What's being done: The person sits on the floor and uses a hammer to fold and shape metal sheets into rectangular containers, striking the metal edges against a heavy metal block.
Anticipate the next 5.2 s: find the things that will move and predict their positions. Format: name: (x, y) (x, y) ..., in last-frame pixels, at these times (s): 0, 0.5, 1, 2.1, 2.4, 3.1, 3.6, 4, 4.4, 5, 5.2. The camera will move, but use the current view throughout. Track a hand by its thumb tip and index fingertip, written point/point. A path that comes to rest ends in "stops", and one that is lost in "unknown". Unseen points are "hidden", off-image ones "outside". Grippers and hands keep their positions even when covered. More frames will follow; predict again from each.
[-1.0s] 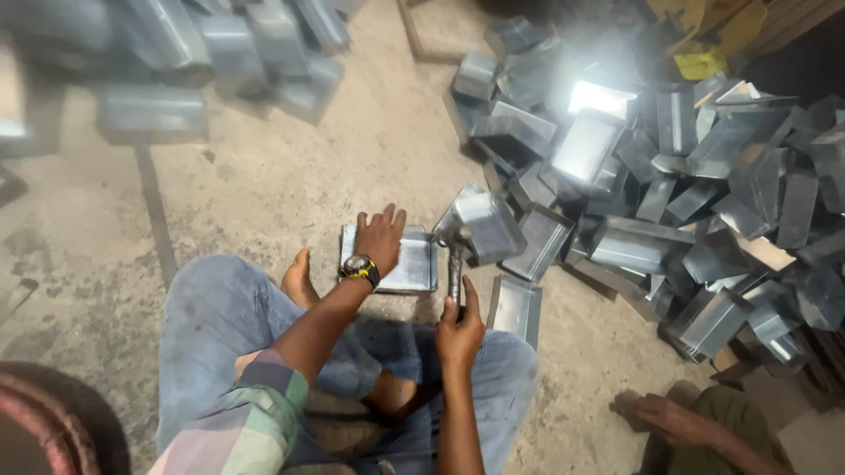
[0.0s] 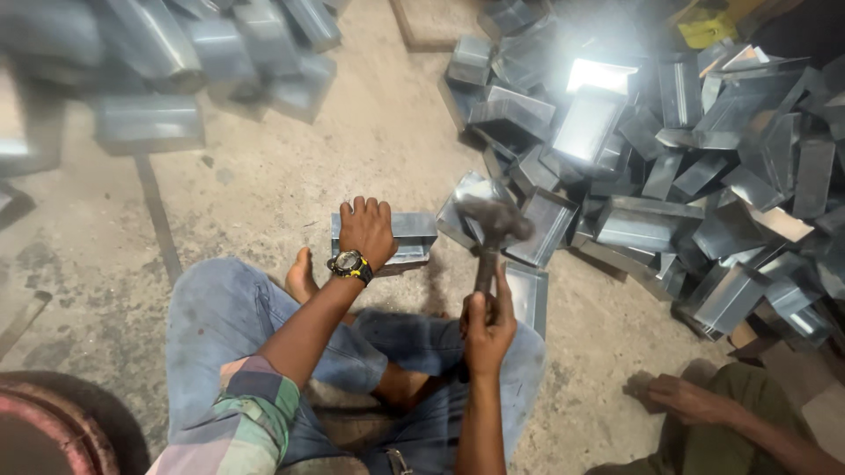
dark ball-peen hammer: (488, 253) (503, 261) (505, 263) (470, 248) (513, 231) (566, 258) (454, 250) (593, 284) (486, 253) (533, 299) (409, 259)
rectangular sheet metal container: (385, 235) (392, 237) (397, 243) (401, 225) (394, 224) (374, 232) (377, 230) (376, 233) (375, 224) (400, 226) (404, 229)
left hand: (386, 234)/(381, 222) (389, 244)/(385, 224) (347, 247)/(342, 221) (360, 230)/(360, 206) (396, 207)/(398, 201) (381, 230)/(385, 218) (388, 238)/(387, 220) (383, 226)/(386, 219) (387, 224)/(389, 212) (361, 257)/(346, 242) (362, 254)/(349, 240)
right hand: (475, 299)/(497, 272) (488, 305)/(511, 278) (469, 283)/(481, 273) (451, 300)/(467, 275) (489, 272)/(511, 244) (542, 303)/(563, 276) (452, 280)/(455, 272) (518, 291)/(540, 265) (471, 294)/(468, 286) (473, 300)/(482, 276) (416, 286)/(424, 279)

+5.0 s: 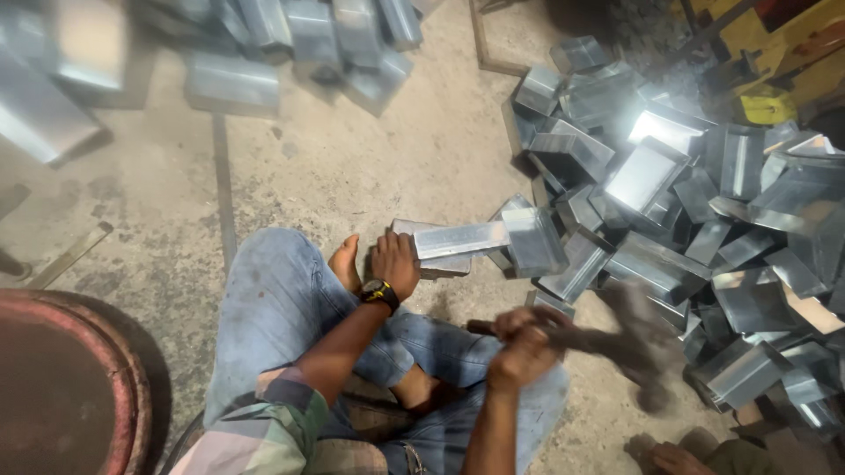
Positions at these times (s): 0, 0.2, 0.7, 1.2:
dark ball-peen hammer: (594, 342) (467, 273) (546, 310) (512, 331)
rectangular sheet metal container: (458, 240) (461, 243) (453, 203) hidden
left hand: (413, 260)/(404, 242) (416, 257)/(407, 241) (428, 219)/(420, 222) (398, 131)/(390, 134)
right hand: (534, 328)/(545, 308) (468, 300)/(475, 296) (531, 327)/(524, 325) (502, 327)/(501, 324)

